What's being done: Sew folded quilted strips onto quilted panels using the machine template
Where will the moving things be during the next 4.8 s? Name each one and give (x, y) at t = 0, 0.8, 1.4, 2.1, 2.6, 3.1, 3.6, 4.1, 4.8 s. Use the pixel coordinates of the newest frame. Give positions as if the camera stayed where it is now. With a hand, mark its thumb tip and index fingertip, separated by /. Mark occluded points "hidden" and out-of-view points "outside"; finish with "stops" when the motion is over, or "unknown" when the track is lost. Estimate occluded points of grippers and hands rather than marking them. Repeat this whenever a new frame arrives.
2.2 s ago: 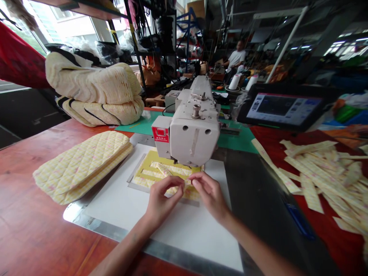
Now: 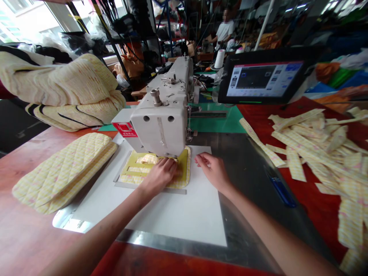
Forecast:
left hand: (175, 169)/(179, 167) (175, 172)/(175, 171) (175, 176)/(178, 175) (174, 169)/(178, 166) (171, 169)/(180, 165) (167, 172)/(179, 164) (164, 173)/(178, 164) (165, 173)/(177, 164) (164, 170)/(171, 167)
right hand: (196, 157)/(195, 163) (180, 170)/(177, 169) (182, 170)/(178, 169) (185, 167)/(181, 167) (184, 167)/(181, 167) (182, 171)/(174, 168) (184, 170)/(176, 169) stops

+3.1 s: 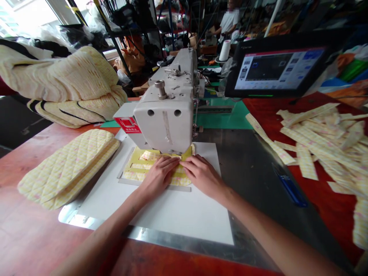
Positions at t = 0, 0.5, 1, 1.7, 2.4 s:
left hand: (171, 169)/(184, 161) (168, 170)/(183, 160) (169, 169)/(181, 161) (168, 167)/(175, 163) (169, 163)/(174, 158)

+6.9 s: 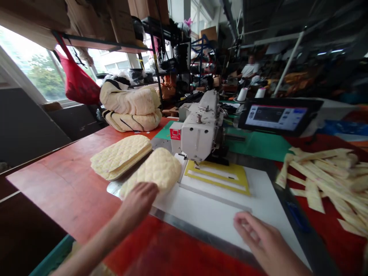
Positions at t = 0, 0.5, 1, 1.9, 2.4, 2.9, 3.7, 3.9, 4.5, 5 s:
yellow quilted panel: (152, 175) (193, 219) (217, 216) (215, 182) (214, 180) stops
yellow quilted fabric strip: hidden hidden hidden hidden hidden hidden hidden hidden (314, 196) (234, 227)
left hand: (155, 192)/(158, 194) (173, 242)/(177, 231) (175, 232)/(172, 248) (186, 182)/(190, 181) (188, 186)/(190, 185) (188, 187)/(190, 185) (188, 187)/(189, 186) (188, 188)/(189, 187) (197, 207)/(200, 210) (218, 195)/(226, 197)
right hand: (236, 226)/(234, 226) (227, 224)/(229, 235) (264, 232)/(261, 235) (248, 198)/(252, 205) (249, 196)/(253, 203) (249, 197)/(253, 203) (253, 202)/(254, 205) (255, 203)/(254, 206) (309, 193)/(315, 200) (245, 264)/(238, 256)

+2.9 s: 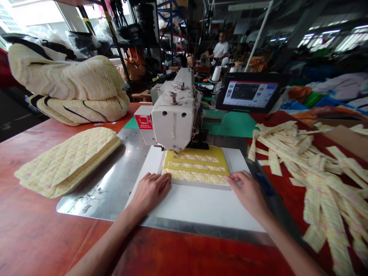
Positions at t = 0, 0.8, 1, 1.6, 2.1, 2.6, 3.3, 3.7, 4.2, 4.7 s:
yellow quilted fabric strip: hidden hidden hidden (275, 163) (218, 213) (193, 217) (195, 216) (193, 220) (196, 223) (193, 224)
left hand: (169, 180)/(171, 177) (168, 180)/(170, 179) (168, 182)/(170, 180) (180, 203)/(183, 205) (201, 187)/(209, 184) (193, 183)/(193, 185) (189, 180)/(186, 180) (196, 189)/(191, 185) (193, 185)/(191, 183) (191, 186)/(189, 188)
right hand: (228, 176)/(231, 180) (232, 180)/(232, 182) (233, 181)/(232, 183) (272, 162)/(276, 167) (232, 251)/(223, 238) (202, 260)/(199, 250) (189, 208)/(191, 205) (195, 184)/(196, 182) (195, 186)/(196, 183) (195, 186)/(195, 186)

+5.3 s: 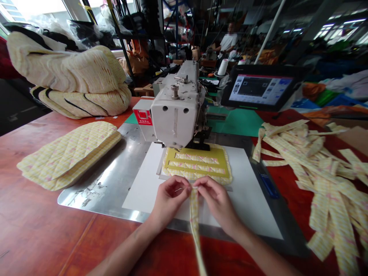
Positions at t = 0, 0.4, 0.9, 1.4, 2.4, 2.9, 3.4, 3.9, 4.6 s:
yellow quilted fabric strip: (195, 226) (196, 225) (203, 227) (225, 182) (202, 160) (205, 159) (206, 159) (208, 157) (207, 161)
left hand: (193, 187)/(189, 188) (192, 186)/(188, 181) (194, 186)/(191, 187) (185, 182)/(185, 183) (164, 169)/(167, 169) (174, 167)/(179, 159) (174, 166)/(179, 159) (179, 162)/(181, 161) (175, 167)/(175, 170)
right hand: (196, 185)/(195, 189) (194, 184)/(193, 188) (195, 185)/(193, 186) (194, 167)/(187, 170) (175, 166)/(173, 157) (185, 165)/(175, 158) (191, 164)/(181, 158) (195, 162)/(185, 155) (192, 168)/(183, 159)

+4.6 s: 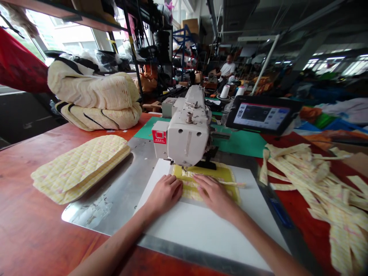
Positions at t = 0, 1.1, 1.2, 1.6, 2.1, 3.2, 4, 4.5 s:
yellow quilted fabric strip: (214, 181) (177, 175) (171, 174) (168, 172) (167, 172) (170, 174) (167, 165) (167, 165)
left hand: (182, 186)/(182, 189) (187, 192)/(190, 184) (186, 187)/(188, 179) (177, 181)/(175, 180) (177, 183)/(176, 185) (190, 184)/(189, 186) (183, 179)/(186, 179) (185, 179)/(186, 179)
right hand: (200, 187)/(191, 177) (200, 188)/(196, 190) (188, 184)/(188, 185) (178, 183)/(179, 179) (181, 183)/(181, 184) (192, 191)/(190, 186) (201, 179)/(200, 180) (201, 179)/(200, 180)

